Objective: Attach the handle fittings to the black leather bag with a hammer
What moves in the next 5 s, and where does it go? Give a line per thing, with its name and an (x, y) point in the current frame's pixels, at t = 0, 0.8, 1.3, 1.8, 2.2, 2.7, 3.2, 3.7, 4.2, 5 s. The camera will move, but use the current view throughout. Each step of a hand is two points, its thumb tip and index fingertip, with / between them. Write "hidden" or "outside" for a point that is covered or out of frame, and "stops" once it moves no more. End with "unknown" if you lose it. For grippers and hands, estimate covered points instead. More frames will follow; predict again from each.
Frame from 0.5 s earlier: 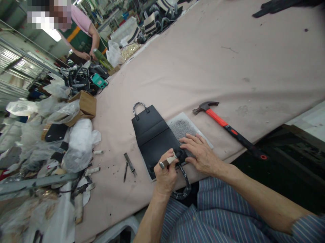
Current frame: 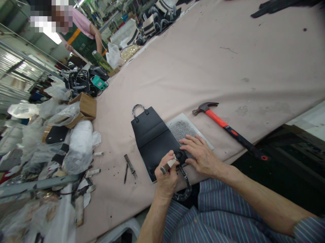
claw hammer with red and black handle: (227, 128) (227, 128) (227, 128) (224, 135) (209, 161) (222, 154) (218, 124) (223, 131) stops
metal punch with cross guide: (170, 164) (168, 162) (167, 159) (165, 162) (167, 162) (167, 162) (166, 161) (127, 154) (106, 179) (98, 189)
left hand: (175, 161)/(175, 158) (174, 160)/(176, 157) (175, 158)/(177, 156) (175, 159)/(177, 157) (176, 159)/(178, 158) (176, 159)/(178, 156) (175, 159)/(177, 156) (141, 149)/(146, 149) (112, 181)/(113, 183) (158, 175)/(161, 173)
right hand: (189, 158)/(180, 150) (189, 158)/(180, 150) (206, 138)/(204, 130) (214, 134)/(218, 136) (214, 173)/(234, 170) (219, 164)/(240, 162) (212, 135)/(211, 128) (184, 159)/(173, 151) (183, 160)/(175, 155) (176, 161)/(174, 163)

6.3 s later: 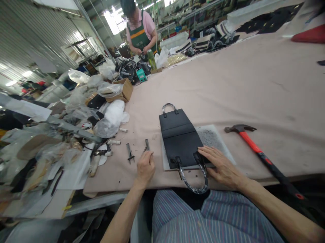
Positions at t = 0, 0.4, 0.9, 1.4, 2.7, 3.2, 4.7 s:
flat pronged metal punch: (147, 144) (147, 144) (147, 144) (149, 148) (175, 154) (178, 155) (183, 153)
left hand: (151, 156)/(155, 153) (143, 151)/(142, 152) (144, 149)/(143, 151) (152, 151)/(150, 150) (181, 157)/(182, 155) (182, 157)/(183, 155) (185, 158)/(188, 156)
right hand: (209, 166)/(199, 151) (207, 166)/(197, 154) (210, 167)/(197, 154) (210, 167)/(197, 153) (210, 167)/(197, 153) (210, 167)/(197, 153) (255, 153)/(259, 151)

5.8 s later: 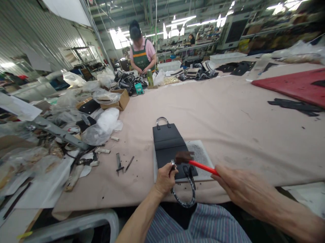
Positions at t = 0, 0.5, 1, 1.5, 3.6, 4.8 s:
claw hammer with red and black handle: hidden (233, 167) (238, 168) (238, 168) (238, 174) (237, 166)

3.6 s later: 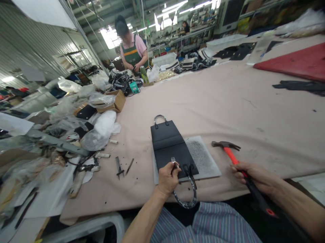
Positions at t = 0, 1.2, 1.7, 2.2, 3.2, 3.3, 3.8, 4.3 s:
claw hammer with red and black handle: (241, 171) (240, 162) (243, 170) stops
flat pronged metal punch: (174, 163) hidden hidden hidden (148, 157) stops
thin dark hole punch: (129, 166) (129, 166) (129, 166) (129, 166) (129, 166) (129, 166) (132, 160) (168, 161)

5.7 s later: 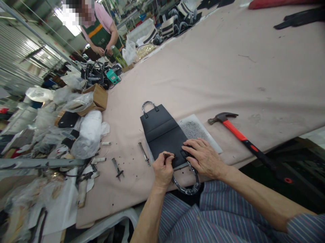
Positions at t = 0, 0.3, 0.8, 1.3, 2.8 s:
claw hammer with red and black handle: (245, 141) (245, 141) (244, 139) hidden (234, 132)
thin dark hole punch: (167, 156) (175, 158) (169, 155) (170, 156) (169, 158)
right hand: (188, 157)/(182, 149) (188, 158)/(182, 149) (236, 136)/(238, 132) unknown

